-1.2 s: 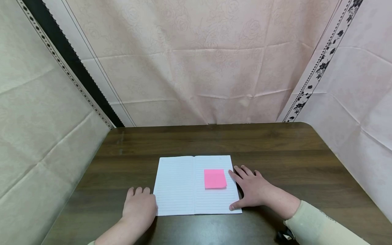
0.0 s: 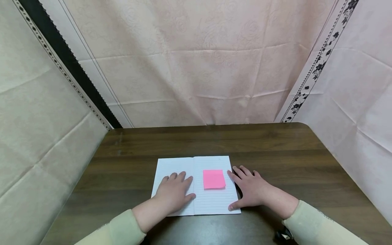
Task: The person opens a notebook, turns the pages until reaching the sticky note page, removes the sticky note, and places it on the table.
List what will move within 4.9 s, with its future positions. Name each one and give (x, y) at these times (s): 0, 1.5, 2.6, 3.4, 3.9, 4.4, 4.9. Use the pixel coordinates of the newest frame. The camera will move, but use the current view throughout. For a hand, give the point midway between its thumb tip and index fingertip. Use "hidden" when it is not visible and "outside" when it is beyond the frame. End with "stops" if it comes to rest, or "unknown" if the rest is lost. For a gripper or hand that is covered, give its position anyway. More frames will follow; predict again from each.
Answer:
pink sticky note: (214, 179) (214, 179) (214, 179) (212, 179) (211, 175) (213, 173) (213, 170)

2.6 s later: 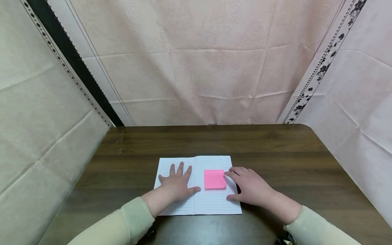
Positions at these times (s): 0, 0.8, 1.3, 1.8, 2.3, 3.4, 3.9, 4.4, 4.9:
pink sticky note: (215, 180) (213, 179) (213, 175) (214, 173) (215, 170) (228, 160) (238, 160) (250, 164) (255, 169)
right hand: (224, 187) (217, 186) (215, 180) (216, 177) (218, 173) (232, 161) (243, 163) (256, 168) (259, 176)

